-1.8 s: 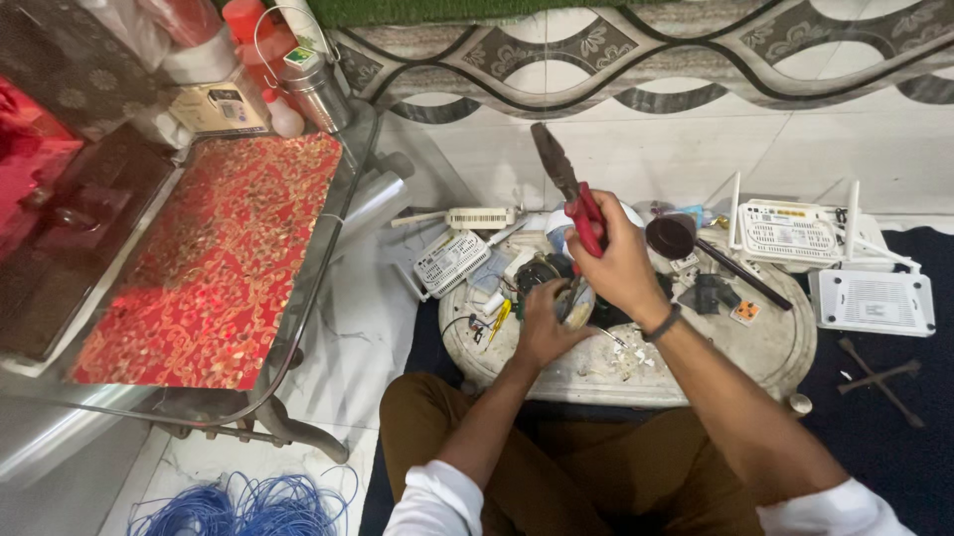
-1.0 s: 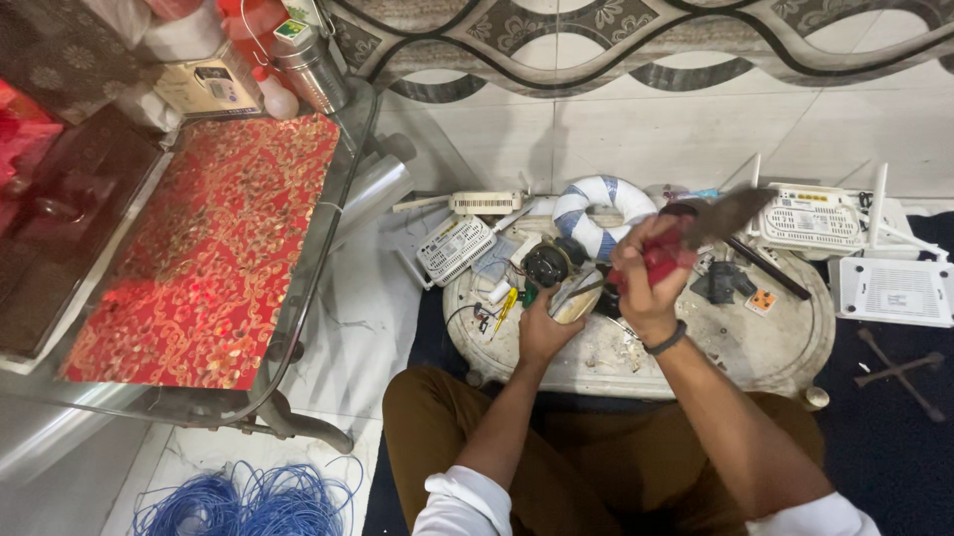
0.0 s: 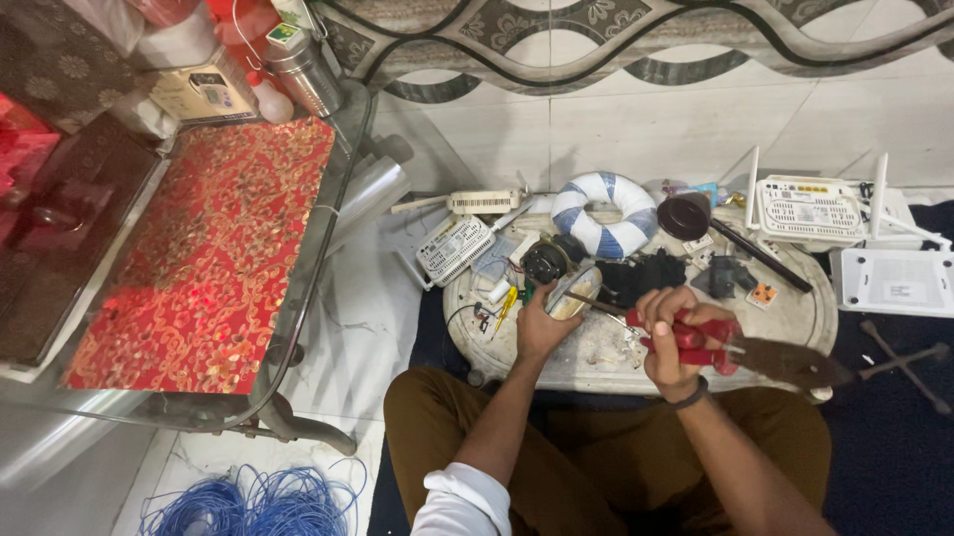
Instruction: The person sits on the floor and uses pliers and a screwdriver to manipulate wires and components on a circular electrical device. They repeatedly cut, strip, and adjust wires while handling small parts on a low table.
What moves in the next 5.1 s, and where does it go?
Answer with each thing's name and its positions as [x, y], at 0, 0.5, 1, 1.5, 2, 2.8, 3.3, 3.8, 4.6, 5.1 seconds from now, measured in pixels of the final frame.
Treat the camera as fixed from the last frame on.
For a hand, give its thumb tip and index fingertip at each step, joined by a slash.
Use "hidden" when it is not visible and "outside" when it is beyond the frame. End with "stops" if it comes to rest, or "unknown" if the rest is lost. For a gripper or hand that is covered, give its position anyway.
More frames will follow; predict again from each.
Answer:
red-handled pliers: [730, 353] [738, 390] [654, 231] [610, 181] [614, 187] [624, 181] [639, 179] [561, 199] [624, 205] [599, 178]
red-handled screwdriver: [629, 316] [629, 330] [592, 270] [569, 245] [572, 251] [577, 250] [581, 251] [547, 253] [545, 263] [551, 265]
round metal motor housing: [574, 293] [573, 292] [572, 297] [569, 307] stops
left hand: [581, 316]/[553, 282] [581, 317]/[553, 283] [580, 316]/[553, 282] [573, 327]/[550, 290] [561, 313]/[551, 285] [551, 309]/[556, 293] [557, 309]/[551, 283] [575, 261]/[575, 255] [565, 272]/[554, 290] [570, 272]/[557, 289]
right hand: [658, 323]/[691, 318] [664, 347]/[695, 349] [587, 242]/[601, 244] [560, 210]/[581, 183] [557, 217]/[576, 194] [571, 211]/[586, 195] [583, 211]/[599, 197] [535, 232]/[552, 197] [631, 239]/[625, 185] [632, 226]/[622, 147]

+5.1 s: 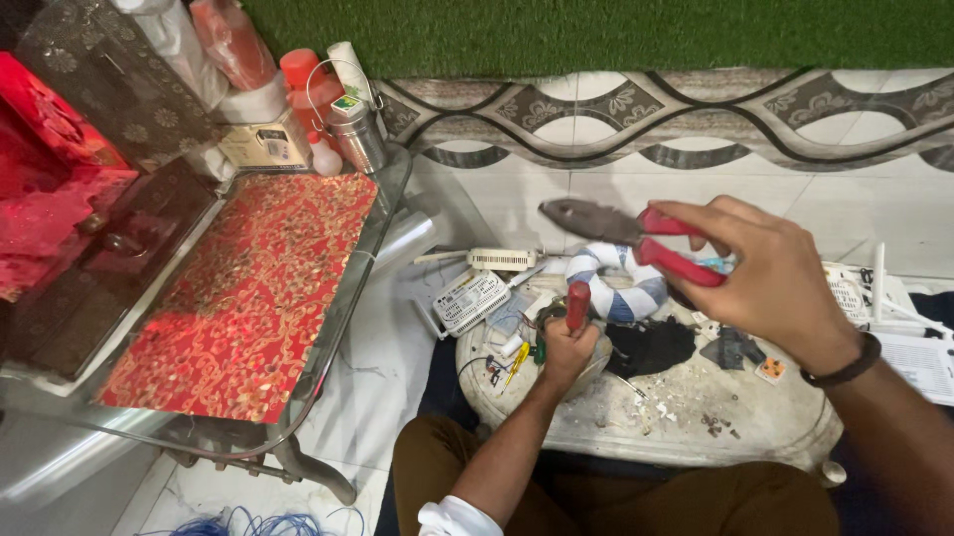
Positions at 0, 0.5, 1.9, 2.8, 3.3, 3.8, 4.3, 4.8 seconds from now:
red-handled pliers: [637, 234] [630, 249] [647, 230] [628, 273] [626, 257] [637, 230] [653, 220] [644, 229]
right hand: [665, 277]/[658, 209] [655, 300]/[642, 243] [681, 297]/[683, 206] [672, 313]/[646, 250] [667, 305]/[650, 230] [679, 286]/[671, 217] [673, 267]/[685, 196] [683, 285]/[677, 209]

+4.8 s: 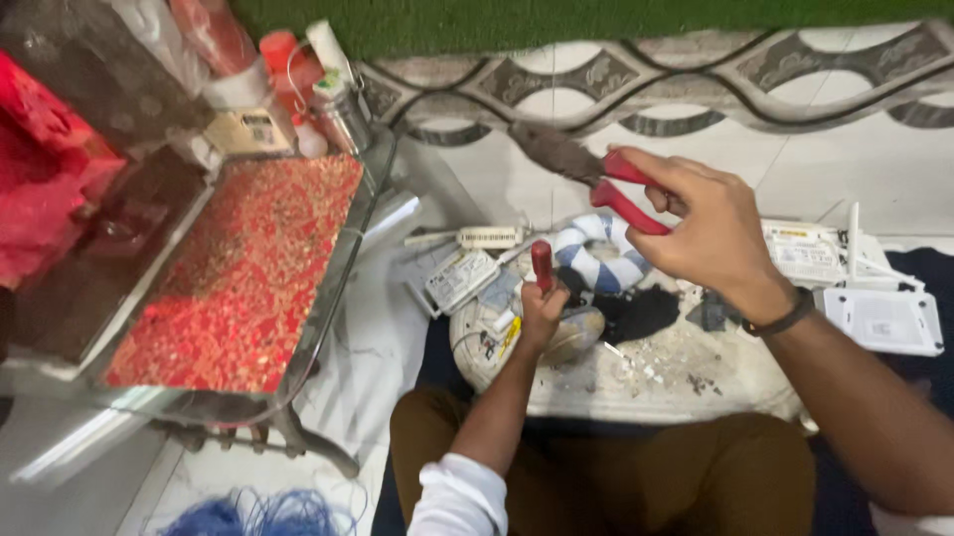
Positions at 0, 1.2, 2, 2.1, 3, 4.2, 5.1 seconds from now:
red-handled pliers: [599, 174] [648, 161] [578, 248] [580, 226] [584, 209] [545, 222] [598, 143]
left hand: [564, 292]/[548, 303] [573, 292]/[558, 304] [573, 292]/[555, 303] [574, 294]/[561, 306] [565, 292]/[557, 299] [554, 271]/[548, 285] [565, 282]/[556, 291]
right hand: [636, 225]/[627, 154] [627, 192]/[645, 147] [617, 290]/[610, 246] [615, 271]/[617, 221] [596, 247]/[604, 203] [569, 254]/[570, 208] [601, 178]/[595, 133]

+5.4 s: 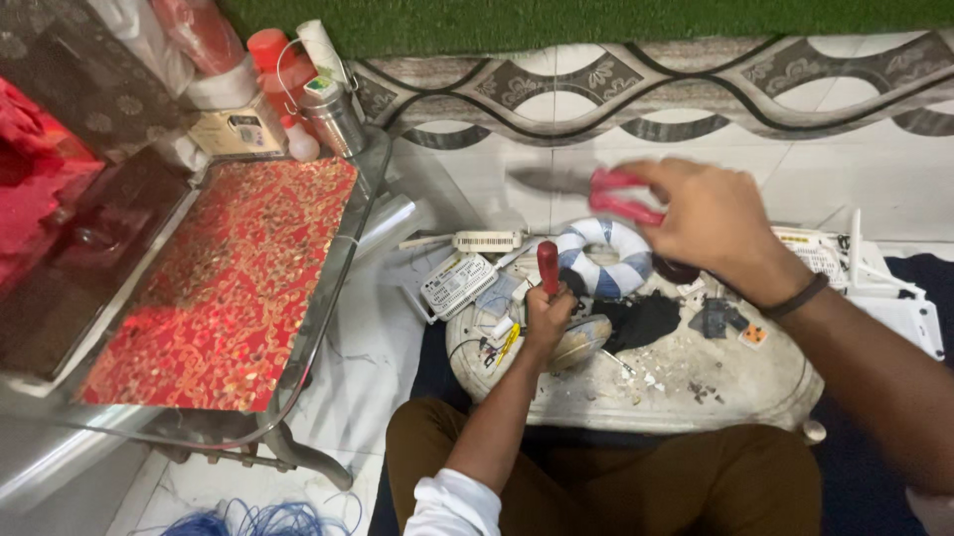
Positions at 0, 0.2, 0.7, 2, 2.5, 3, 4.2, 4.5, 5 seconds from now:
red-handled pliers: [592, 189] [645, 145] [688, 151] [623, 185] [598, 249] [579, 248] [503, 335] [612, 285] [749, 284]
red-handled screwdriver: [550, 278] [550, 279] [558, 280] [555, 295] [568, 298] [565, 287] [541, 322] [591, 308] [692, 283]
left hand: [571, 297]/[561, 306] [575, 297]/[562, 308] [577, 303]/[565, 310] [569, 312]/[557, 323] [578, 313]/[564, 326] [579, 300]/[584, 302] [564, 346]/[557, 320] [569, 355]/[554, 325] [575, 360]/[565, 322]
right hand: [636, 217]/[619, 169] [637, 185]/[635, 148] [648, 196]/[646, 159] [650, 219]/[655, 173] [598, 281]/[607, 238] [569, 278]/[580, 256] [507, 350]/[520, 323] [587, 292]/[600, 277] [726, 271]/[719, 274]

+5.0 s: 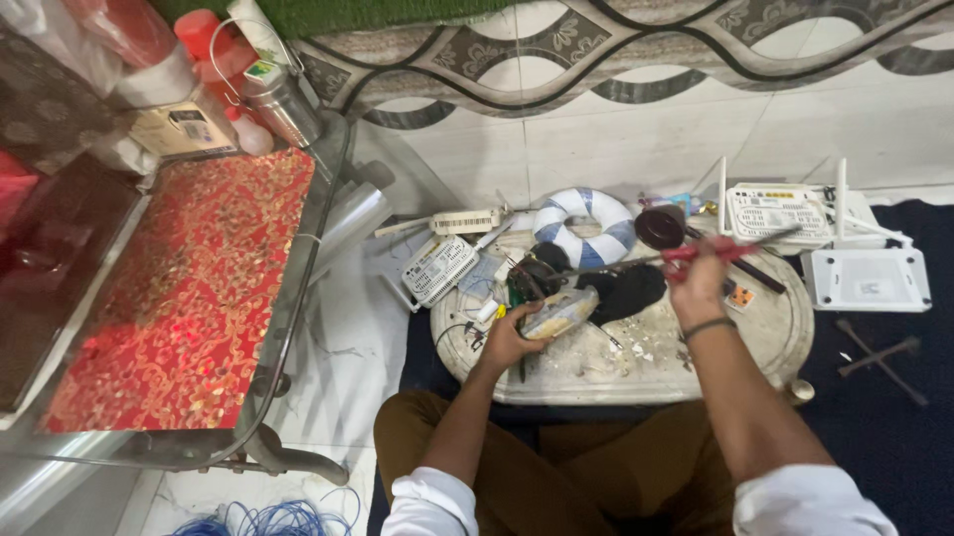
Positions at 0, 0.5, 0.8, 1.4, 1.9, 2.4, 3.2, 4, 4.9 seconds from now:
red-handled pliers: [727, 252] [734, 316] [719, 333] [686, 347] [647, 346] [635, 344] [627, 354] stops
red-handled screwdriver: [668, 255] [669, 288] [656, 307] [638, 323] stops
round metal motor housing: [559, 316] [570, 327] [566, 353] [565, 348] [561, 348] [567, 345] [552, 340] [572, 315] [569, 312]
left hand: [551, 343]/[540, 304] [557, 364]/[550, 315] [538, 395]/[570, 355] [555, 402]/[571, 381] [562, 372]/[553, 346] [564, 336]/[564, 328] [525, 320]/[532, 322] [529, 297]/[533, 301] [523, 297]/[528, 303]
right hand: [703, 239]/[697, 242] [721, 289]/[709, 288] [704, 309]/[693, 305] [670, 327]/[661, 323] [635, 334]/[630, 336] [613, 357]/[613, 357] [578, 368]/[594, 321] [595, 293]/[600, 279] [564, 336]/[595, 291]

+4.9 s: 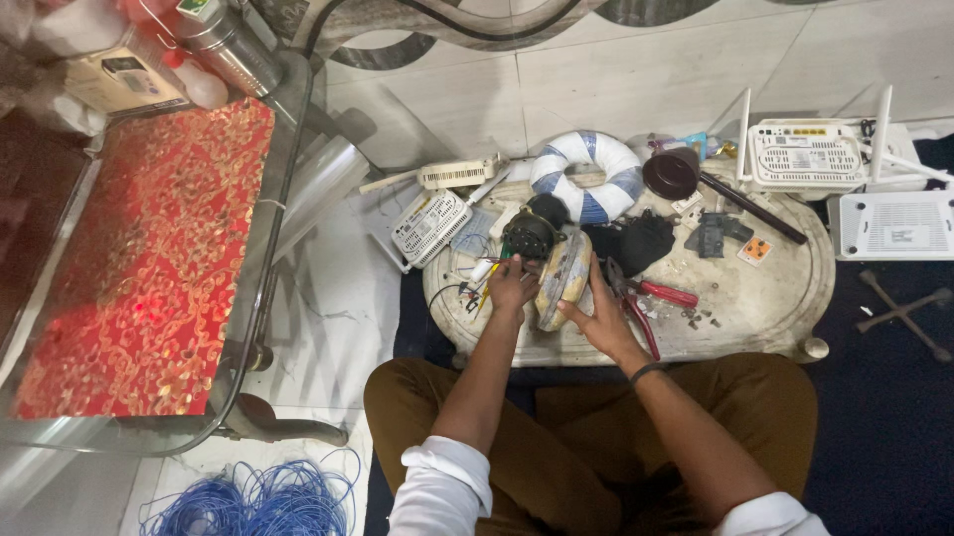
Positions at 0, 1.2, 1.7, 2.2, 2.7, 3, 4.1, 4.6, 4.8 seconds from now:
red-handled screwdriver: [642, 287] [644, 300] [688, 255] [652, 248] [612, 290] [606, 292] [598, 297] stops
round metal motor housing: [563, 278] [562, 310] stops
left hand: [515, 257]/[521, 263] [552, 299]/[555, 292] [548, 292]/[551, 277] [552, 310]/[549, 294] [553, 328]/[545, 313] [579, 343]/[583, 319] [584, 337]/[592, 324] stops
right hand: [558, 304]/[594, 252] [669, 311]/[661, 300] [716, 251]/[733, 236] [669, 224]/[667, 197] [619, 269]/[617, 243] [608, 273]/[610, 244] [575, 288]/[597, 259] [573, 290]/[595, 261] [575, 295]/[597, 269]

